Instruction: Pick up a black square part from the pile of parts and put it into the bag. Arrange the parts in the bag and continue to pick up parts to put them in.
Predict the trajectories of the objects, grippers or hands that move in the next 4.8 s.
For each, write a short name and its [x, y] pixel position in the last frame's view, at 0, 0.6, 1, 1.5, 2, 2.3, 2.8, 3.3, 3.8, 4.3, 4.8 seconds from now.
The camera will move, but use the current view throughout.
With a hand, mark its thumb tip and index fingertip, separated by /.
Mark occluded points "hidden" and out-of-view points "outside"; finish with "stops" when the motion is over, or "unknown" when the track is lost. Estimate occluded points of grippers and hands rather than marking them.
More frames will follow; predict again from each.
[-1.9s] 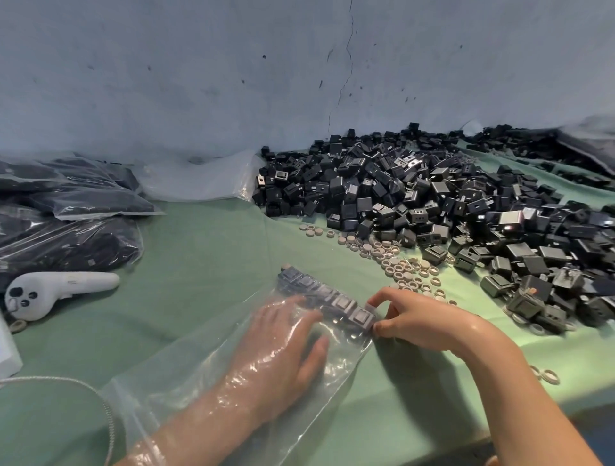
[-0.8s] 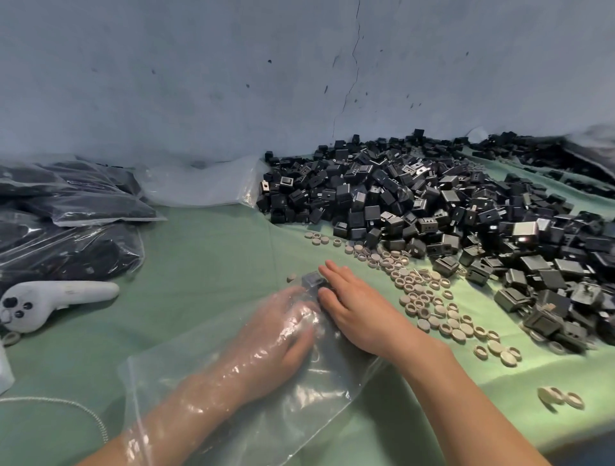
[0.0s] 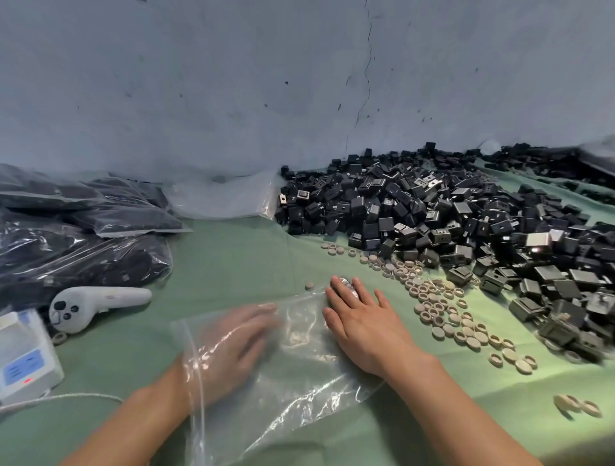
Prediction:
clear zip bag: [274, 365] [314, 329] stops
handful of black square parts: hidden hidden hidden hidden hidden [316, 226] [285, 193] [259, 293] [288, 309] [281, 314] [304, 307]
left hand: [274, 332]/[281, 327] [242, 234]/[259, 234] [310, 223]/[318, 194] [330, 229]/[316, 209] [325, 231]/[315, 219] [323, 235]/[324, 227] [292, 178]/[289, 181] [262, 269]/[272, 266] [263, 283]/[277, 267] [233, 285]/[251, 270] [270, 292]/[263, 266]
right hand: [326, 308]/[326, 282] [375, 242]/[381, 232] [386, 243]/[395, 230] [400, 236]/[406, 224] [394, 242]/[399, 228] [395, 244]/[398, 229] [401, 233]/[395, 224] [282, 278]/[254, 275] [305, 282]/[286, 282] [310, 287]/[289, 285] [314, 285]/[294, 283]

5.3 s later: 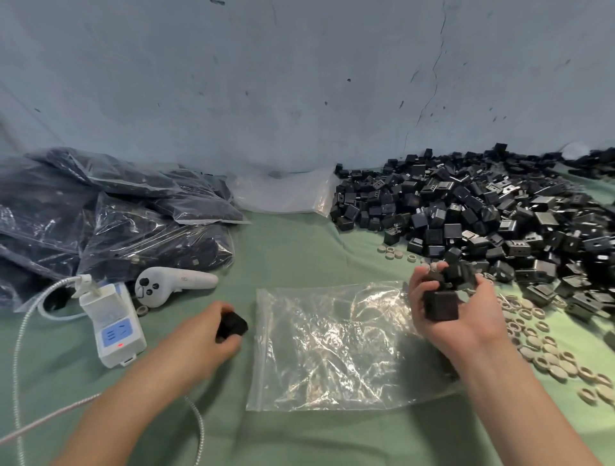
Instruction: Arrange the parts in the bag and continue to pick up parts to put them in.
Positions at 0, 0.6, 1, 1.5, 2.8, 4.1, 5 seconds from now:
clear zip bag: [351, 346] [355, 348] [354, 349] [357, 358] [356, 358] [359, 363] [359, 363]
handful of black square parts: [448, 290] [462, 288] [465, 290] [464, 290] [471, 280] [384, 309] [429, 295]
black square plug part: [232, 326] [296, 345] [295, 348] [308, 357] [384, 300] hidden hidden
black square plug part: hidden hidden hidden hidden hidden [379, 343] [220, 316]
left hand: [239, 334]/[231, 305] [289, 351]/[272, 349] [287, 349]/[290, 340] [305, 373]/[302, 355] [389, 326]/[389, 326] [373, 320]/[366, 314] [226, 329]/[231, 306]
right hand: [451, 266]/[439, 266] [465, 263]/[452, 262] [468, 260]/[451, 262] [474, 260]/[453, 260] [481, 253]/[465, 252] [388, 276]/[373, 288] [434, 274]/[417, 275]

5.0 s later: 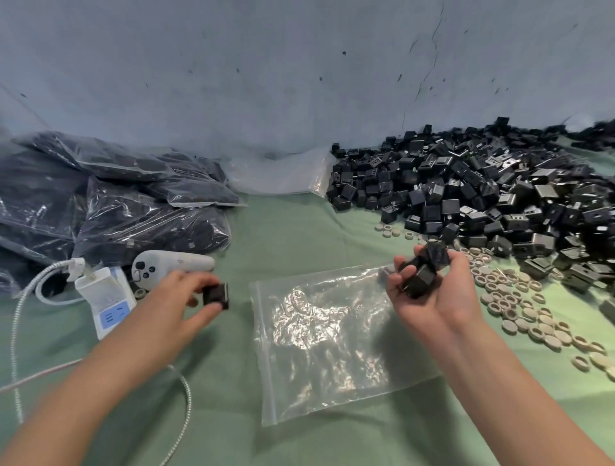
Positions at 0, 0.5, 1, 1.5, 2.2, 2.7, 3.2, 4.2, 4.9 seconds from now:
clear zip bag: [346, 338] [346, 340] [353, 336] [354, 335] [355, 330] [352, 332] [355, 328] [354, 335] [365, 331]
handful of black square parts: [425, 269] [432, 266] [466, 256] [474, 253] [475, 254] [471, 254] [454, 252] [370, 283] [308, 333]
black square plug part: [215, 295] [284, 337] [352, 308] [375, 310] [408, 289] [408, 285] [404, 283] stops
left hand: [223, 308]/[227, 285] [298, 356]/[300, 330] [361, 315]/[367, 303] [372, 325]/[373, 323] [415, 315]/[418, 308] [398, 296]/[402, 283] [335, 298]/[354, 304] [233, 289]/[220, 261] [296, 345]/[305, 333]
right hand: [430, 248]/[413, 249] [436, 246]/[419, 244] [471, 242]/[457, 236] [482, 238]/[467, 231] [483, 238]/[469, 233] [479, 238]/[465, 233] [457, 238]/[441, 233] [363, 237]/[342, 274] [273, 343]/[295, 337]

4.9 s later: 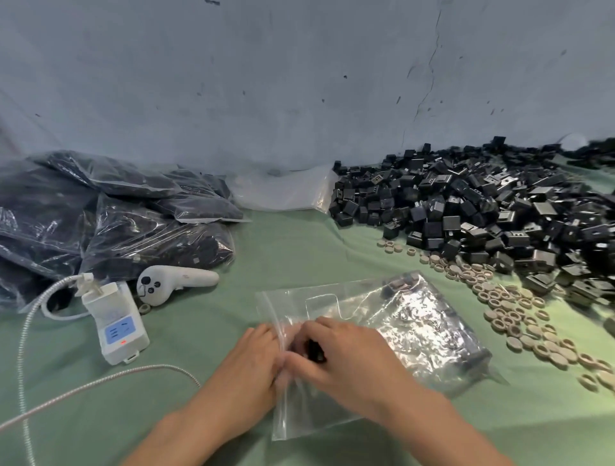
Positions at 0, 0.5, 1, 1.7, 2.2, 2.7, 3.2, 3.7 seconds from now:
clear zip bag: [370, 348] [379, 345] [365, 344] [367, 344] [371, 341] [371, 340] [382, 353] [382, 353]
handful of black square parts: [313, 350] [315, 336] [389, 271] [463, 290] [459, 300] [458, 301] [399, 265] hidden
black square plug part: hidden hidden hidden hidden hidden hidden [399, 265] [284, 325]
left hand: [300, 361]/[310, 349] [292, 342]/[309, 335] [398, 341]/[407, 313] [420, 323]/[415, 322] [436, 330]/[428, 322] [427, 321]/[414, 316] [228, 281]/[242, 292] [280, 310]/[299, 305]
right hand: [279, 360]/[299, 354] [292, 341]/[296, 342] [358, 263]/[354, 272] [438, 290]/[447, 286] [433, 307]/[446, 297] [432, 307]/[446, 298] [387, 272]/[388, 233] [268, 357]/[264, 282]

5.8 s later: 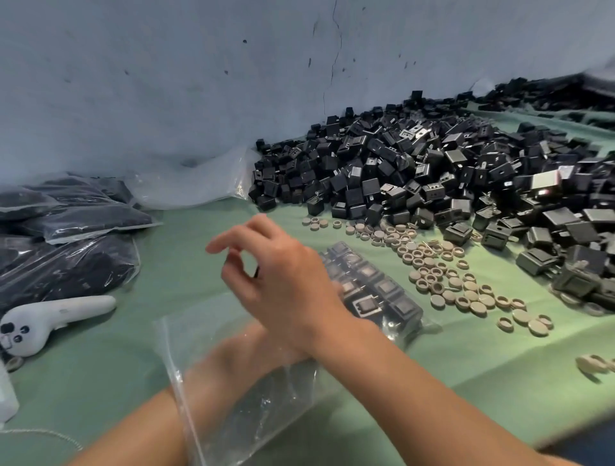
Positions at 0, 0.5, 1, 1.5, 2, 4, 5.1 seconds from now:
clear zip bag: hidden hidden [285, 355] [289, 358] [289, 358] [277, 357] [308, 317]
black square plug part: hidden hidden [289, 247] [194, 326] [132, 412] hidden hidden
right hand: [230, 257]/[212, 247] [247, 249]/[230, 241] [261, 235]/[243, 224] [188, 347]/[176, 269] [201, 374]/[200, 359] [299, 263]/[289, 254] [278, 278]/[283, 250]

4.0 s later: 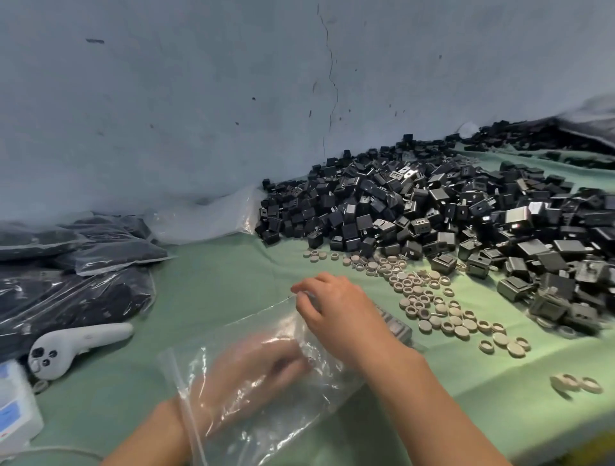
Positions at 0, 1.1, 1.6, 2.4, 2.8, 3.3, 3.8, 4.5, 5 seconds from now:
clear zip bag: [279, 380] [308, 344] [311, 322] stops
handful of black square parts: hidden hidden hidden [283, 221] [283, 225] [285, 225] [258, 212] [254, 304] [282, 304]
black square plug part: hidden hidden hidden hidden hidden hidden hidden [256, 293] [155, 354]
left hand: [302, 359]/[294, 374] [207, 371]/[218, 326] [200, 337]/[208, 328] [292, 234]/[279, 206] [296, 233]/[281, 216] [289, 234]/[285, 224] [259, 196]/[268, 202] [273, 298]/[259, 278] [172, 352]/[158, 337]
right hand: [298, 290]/[290, 283] [279, 306]/[285, 280] [279, 305]/[284, 279] [294, 262]/[286, 254] [310, 234]/[299, 231] [319, 243]/[311, 239] [332, 226]/[323, 214] [261, 292]/[238, 298] [276, 277]/[273, 275]

